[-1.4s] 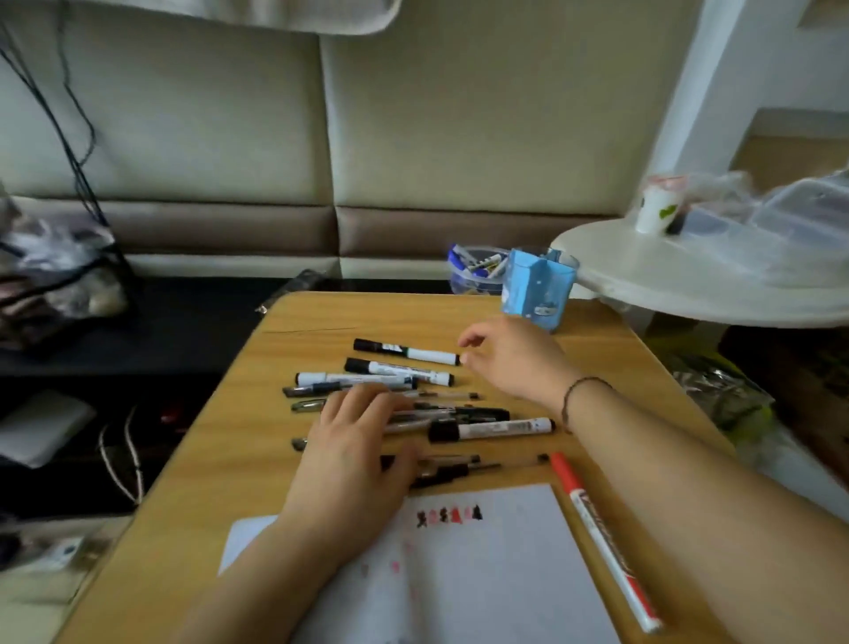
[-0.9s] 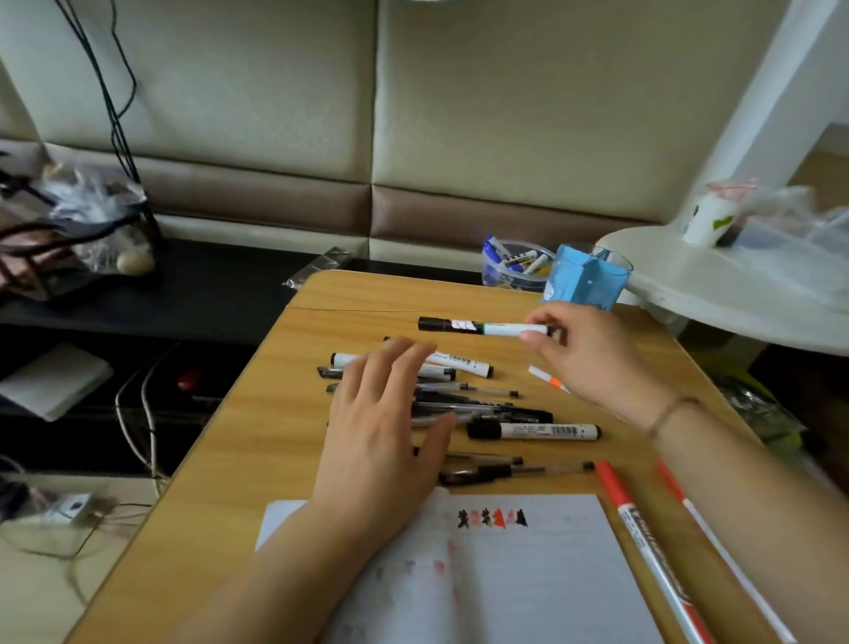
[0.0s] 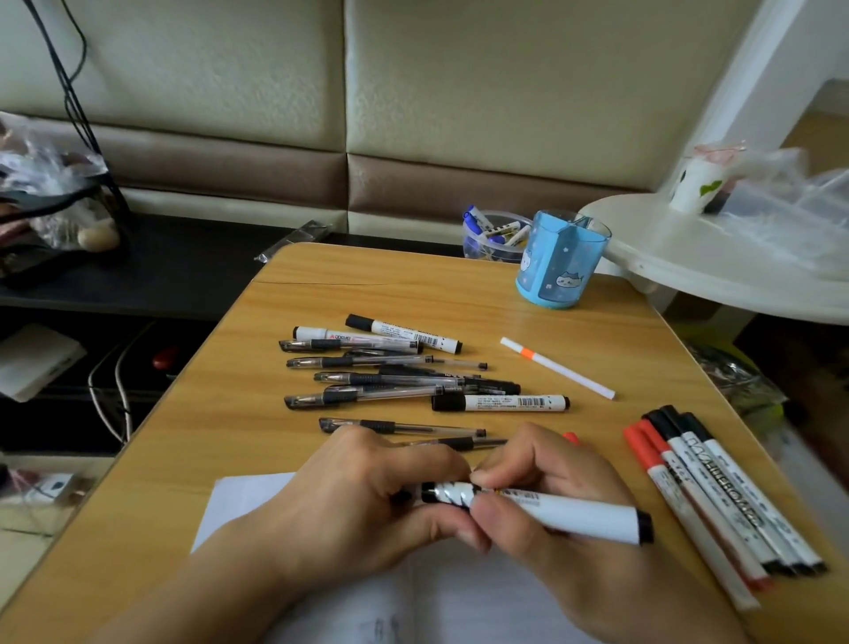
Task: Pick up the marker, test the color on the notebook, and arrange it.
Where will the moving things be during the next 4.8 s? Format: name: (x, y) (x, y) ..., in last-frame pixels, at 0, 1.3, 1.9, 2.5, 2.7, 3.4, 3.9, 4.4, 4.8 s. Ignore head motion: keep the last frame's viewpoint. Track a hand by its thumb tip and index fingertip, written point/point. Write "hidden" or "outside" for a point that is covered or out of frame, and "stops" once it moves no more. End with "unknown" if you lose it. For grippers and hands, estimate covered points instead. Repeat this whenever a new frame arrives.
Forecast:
black and white marker with green band: (531, 510) (586, 450) (584, 450) (588, 451) (582, 452) (545, 456) (522, 420) (646, 419) outside
left hand: (492, 513)/(481, 486) (440, 436)/(438, 407) (435, 421)/(440, 401) (450, 441)/(451, 416) (451, 434)/(451, 412) (454, 434)/(466, 425) (442, 425)/(450, 403) (448, 421)/(444, 389) outside
right hand: (479, 498)/(488, 500) (512, 442)/(551, 477) (512, 440)/(552, 476) (561, 445)/(535, 448) (549, 446)/(533, 446) (531, 456)/(492, 432) (548, 433)/(546, 399) (672, 389)/(675, 384) outside

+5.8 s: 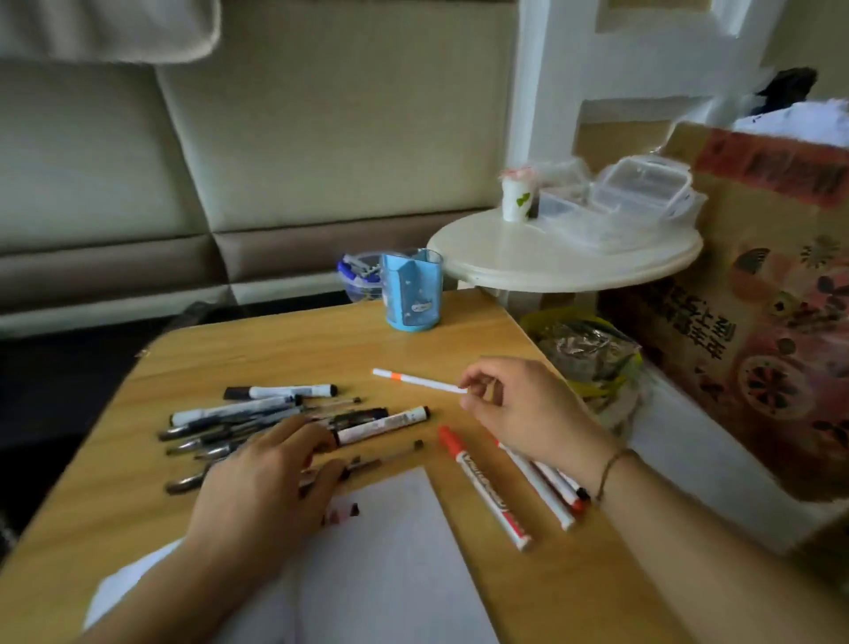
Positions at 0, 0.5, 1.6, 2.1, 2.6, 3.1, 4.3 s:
thin white marker with orange band: (424, 382) (397, 359) (363, 525) (412, 472) (418, 472) (414, 467) (358, 522)
left hand: (344, 470)/(337, 454) (272, 477)/(259, 421) (301, 556)/(330, 522) (291, 502)/(293, 458) (303, 508)/(297, 492) (298, 502)/(305, 488) (294, 521)/(315, 511)
right hand: (459, 392)/(457, 382) (407, 364)/(414, 366) (311, 533)/(343, 537) (353, 471)/(392, 497) (369, 473)/(402, 490) (365, 469)/(404, 492) (315, 515)/(314, 522)

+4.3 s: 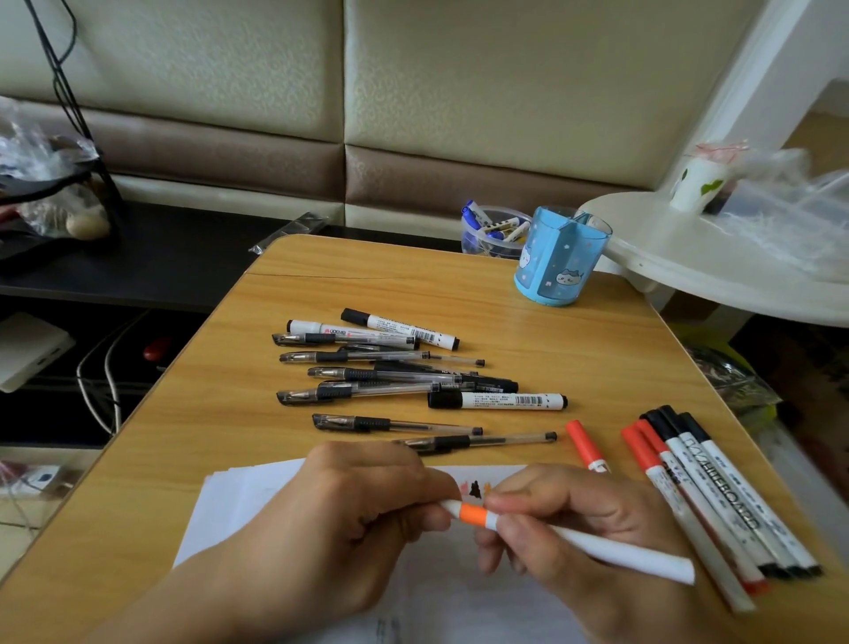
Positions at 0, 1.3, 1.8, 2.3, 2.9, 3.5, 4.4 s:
thin white marker with orange band: (568, 538) (655, 570) (655, 570) (655, 570) hidden hidden hidden
white marker with black cap and barcode: (497, 400) (497, 400) (498, 399) (520, 475) (527, 507) (590, 471) (595, 465)
left hand: (445, 492)/(467, 486) (417, 439)/(428, 445) (450, 451)/(437, 377) (465, 484)/(471, 449) (478, 545)/(462, 495) (419, 494)/(399, 502) (421, 493)/(400, 501)
right hand: (503, 505)/(482, 506) (548, 406)/(528, 373) (540, 429)/(531, 412) (471, 496)/(487, 469) (472, 537)/(487, 514) (499, 467)/(528, 485) (524, 462)/(538, 479)

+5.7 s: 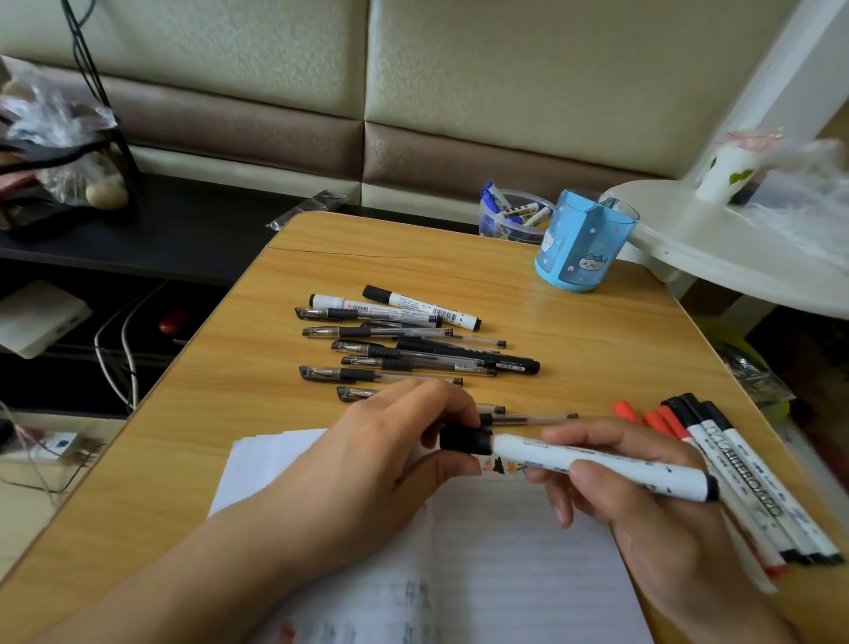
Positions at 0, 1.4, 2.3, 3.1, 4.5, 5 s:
white marker with black cap and barcode: (581, 462) (641, 503) stops
white whiteboard marker with black cap: (422, 308) (422, 308) (448, 337) (555, 516) (639, 451) (646, 453)
left hand: (487, 457)/(479, 423) (469, 427)/(466, 384) (438, 375)/(415, 303) (499, 519)/(503, 481) (457, 468)/(467, 444) (405, 425)/(480, 400)
right hand: (591, 462)/(539, 432) (673, 504)/(601, 472) (507, 359)/(496, 349) (529, 523)/(527, 501) (612, 413)/(635, 472) (622, 415)/(641, 467)

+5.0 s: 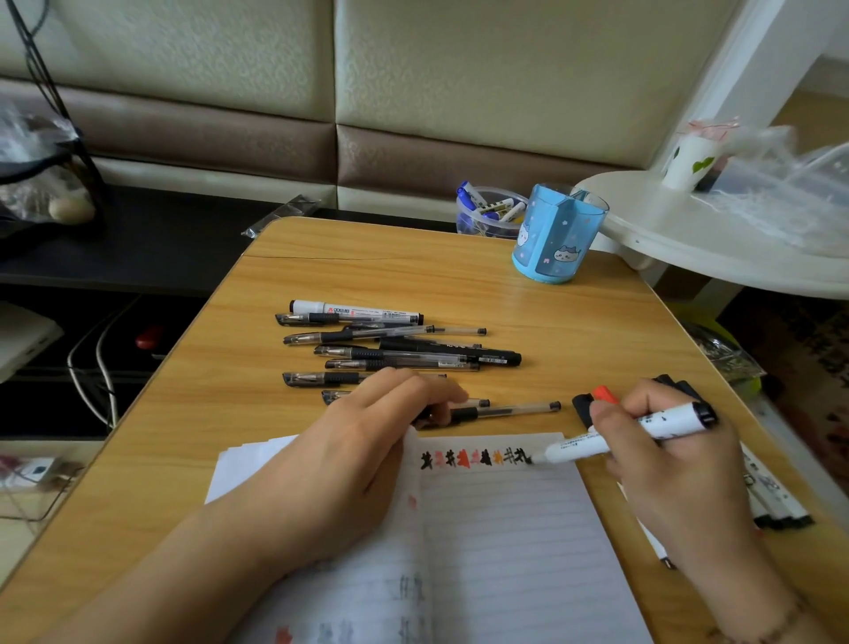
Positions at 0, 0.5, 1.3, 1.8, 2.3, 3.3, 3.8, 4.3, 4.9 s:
white whiteboard marker with black cap: (624, 434) (608, 431) (555, 444) (560, 461) (576, 414) stops
white marker with white cap and black end: (357, 312) (357, 312) (357, 312) (357, 312) (357, 312) (386, 309) (491, 383) (558, 501) (550, 466)
left hand: (391, 424)/(463, 394) (451, 437)/(472, 401) (456, 422)/(474, 409) (447, 423)/(466, 418) (431, 414)/(425, 363) (415, 410)/(411, 386) (435, 396)/(426, 389) (484, 496)/(490, 476) (438, 537)/(414, 437)
right hand: (599, 399)/(619, 448) (617, 422)/(591, 424) (580, 457)/(541, 431) (561, 466)/(526, 426) (584, 578)/(582, 481) (422, 306)/(416, 295) (542, 390)/(510, 380) (475, 468)/(496, 485) (486, 482)/(486, 464)

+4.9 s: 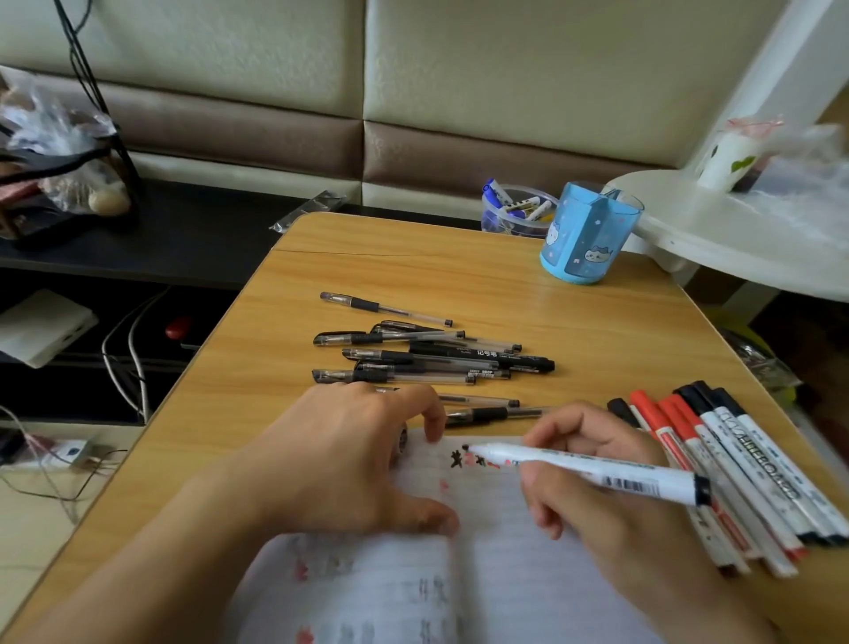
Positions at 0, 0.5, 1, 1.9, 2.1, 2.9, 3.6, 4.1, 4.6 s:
white marker with white cap and black end: (588, 470) (568, 477) (570, 479) (602, 456) (596, 450) (572, 452) (634, 480) (742, 476) (763, 542)
left hand: (473, 537)/(447, 436) (464, 532)/(440, 433) (464, 533)/(440, 434) (454, 417)/(462, 399) (457, 419)/(471, 394) (478, 430)/(480, 422) (482, 437)/(487, 366) (478, 440)/(484, 382) (466, 433)/(473, 399)
right hand: (525, 484)/(523, 465) (510, 470)/(526, 485) (513, 467)/(531, 487) (575, 454)/(553, 434) (590, 448)/(542, 423) (569, 445)/(528, 430) (572, 495)/(565, 437) (716, 524)/(707, 458) (624, 389)/(615, 362)

